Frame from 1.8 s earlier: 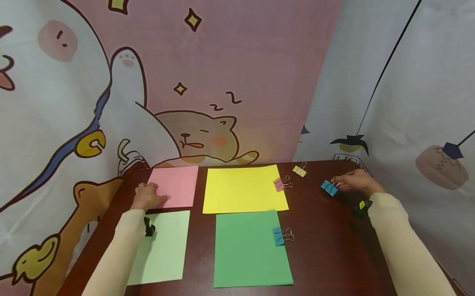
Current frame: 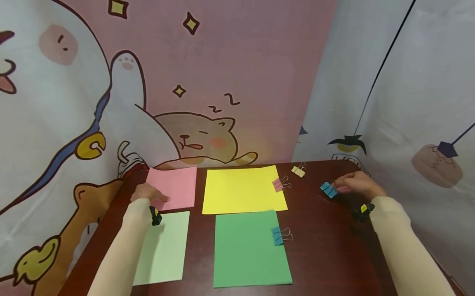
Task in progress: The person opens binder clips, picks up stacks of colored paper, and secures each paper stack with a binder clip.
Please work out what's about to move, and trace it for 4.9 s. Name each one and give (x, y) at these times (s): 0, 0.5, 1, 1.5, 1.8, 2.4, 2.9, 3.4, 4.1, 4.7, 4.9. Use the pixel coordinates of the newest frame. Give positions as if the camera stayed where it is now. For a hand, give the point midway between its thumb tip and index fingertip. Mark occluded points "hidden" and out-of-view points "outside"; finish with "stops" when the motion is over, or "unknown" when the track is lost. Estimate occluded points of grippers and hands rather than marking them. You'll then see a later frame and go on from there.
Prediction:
pink paper stack: (171, 187) (171, 188) (172, 188) (174, 185) (175, 182) (181, 184) (189, 181) (201, 180) (215, 177) (221, 179) (222, 178)
blue binder clip: (329, 190) (327, 189) (321, 185) (318, 182) (317, 180) (310, 176) (301, 175) (291, 174) (280, 172) (275, 171) (273, 171)
left hand: (161, 195) (158, 196) (157, 194) (160, 188) (161, 185) (168, 187) (176, 184) (188, 183) (203, 180) (208, 182) (208, 181)
right hand: (340, 182) (340, 180) (336, 179) (335, 177) (334, 176) (328, 174) (319, 173) (309, 172) (298, 169) (292, 169) (290, 168)

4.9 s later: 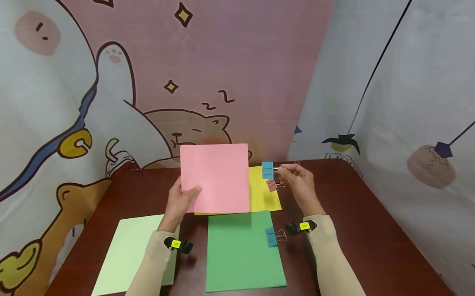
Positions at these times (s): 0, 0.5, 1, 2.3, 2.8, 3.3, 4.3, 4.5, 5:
pink paper stack: (215, 178) (217, 177) (218, 177) (220, 178) (219, 179) (215, 179) (186, 179) (180, 180) (168, 182)
blue binder clip: (268, 170) (263, 170) (257, 172) (249, 174) (248, 176) (244, 177) (214, 176) (208, 176) (195, 179)
left hand: (201, 181) (203, 180) (204, 179) (206, 180) (204, 181) (200, 181) (170, 178) (165, 178) (154, 179)
right hand: (285, 168) (280, 168) (274, 171) (265, 173) (264, 174) (260, 175) (229, 175) (223, 174) (208, 176)

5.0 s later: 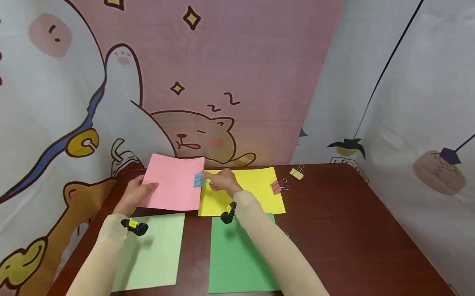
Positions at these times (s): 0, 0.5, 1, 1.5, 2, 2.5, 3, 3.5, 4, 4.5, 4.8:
pink paper stack: (172, 183) (163, 186) (160, 188) stops
blue binder clip: (199, 180) (189, 185) (183, 185) stops
left hand: (158, 180) (150, 183) (144, 186) (143, 190) (144, 194) (143, 191) (145, 189) (145, 196) (147, 219) (148, 239) (148, 242)
right hand: (212, 178) (200, 182) (193, 182) (194, 180) (197, 183) (196, 184) (204, 172) (224, 165) (248, 159) (271, 161) (285, 162)

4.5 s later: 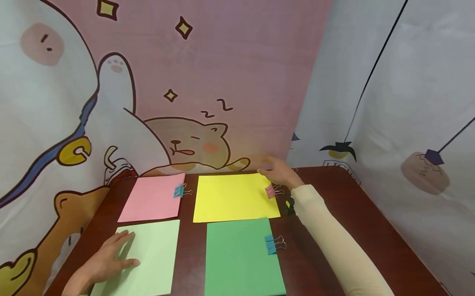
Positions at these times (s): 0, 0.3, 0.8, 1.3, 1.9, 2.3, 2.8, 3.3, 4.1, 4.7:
left hand: (142, 246) (142, 250) (141, 250) (141, 250) (142, 249) (142, 249) (139, 248) (127, 260) (132, 259) (131, 259)
right hand: (265, 165) (278, 166) (294, 166) (301, 174) (299, 173) (300, 174) (300, 175) (299, 177) (300, 172) (304, 168)

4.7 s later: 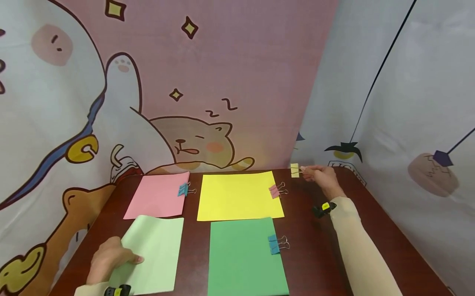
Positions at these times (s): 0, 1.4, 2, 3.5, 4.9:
pale green paper stack: (148, 254) (159, 242) (176, 220) (208, 191) (211, 191)
pale yellow binder clip: (295, 170) (287, 175) (282, 175) (262, 177) (242, 186)
left hand: (136, 256) (149, 234) (166, 214) (198, 186) (202, 186)
right hand: (309, 168) (302, 173) (297, 173) (276, 176) (255, 184)

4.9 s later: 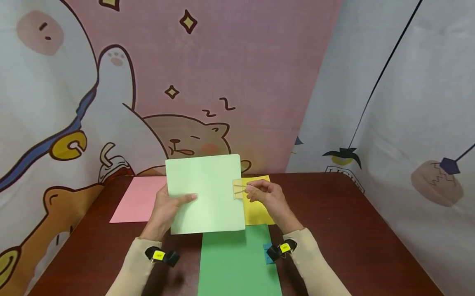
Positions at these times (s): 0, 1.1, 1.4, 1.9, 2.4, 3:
pale green paper stack: (206, 194) (190, 206) (178, 215) (156, 231) (138, 255) hidden
pale yellow binder clip: (238, 189) (223, 202) (211, 211) (191, 225) (174, 248) hidden
left hand: (196, 188) (176, 195) (162, 203) (140, 217) (122, 243) unknown
right hand: (252, 187) (236, 201) (224, 212) (203, 227) (185, 253) unknown

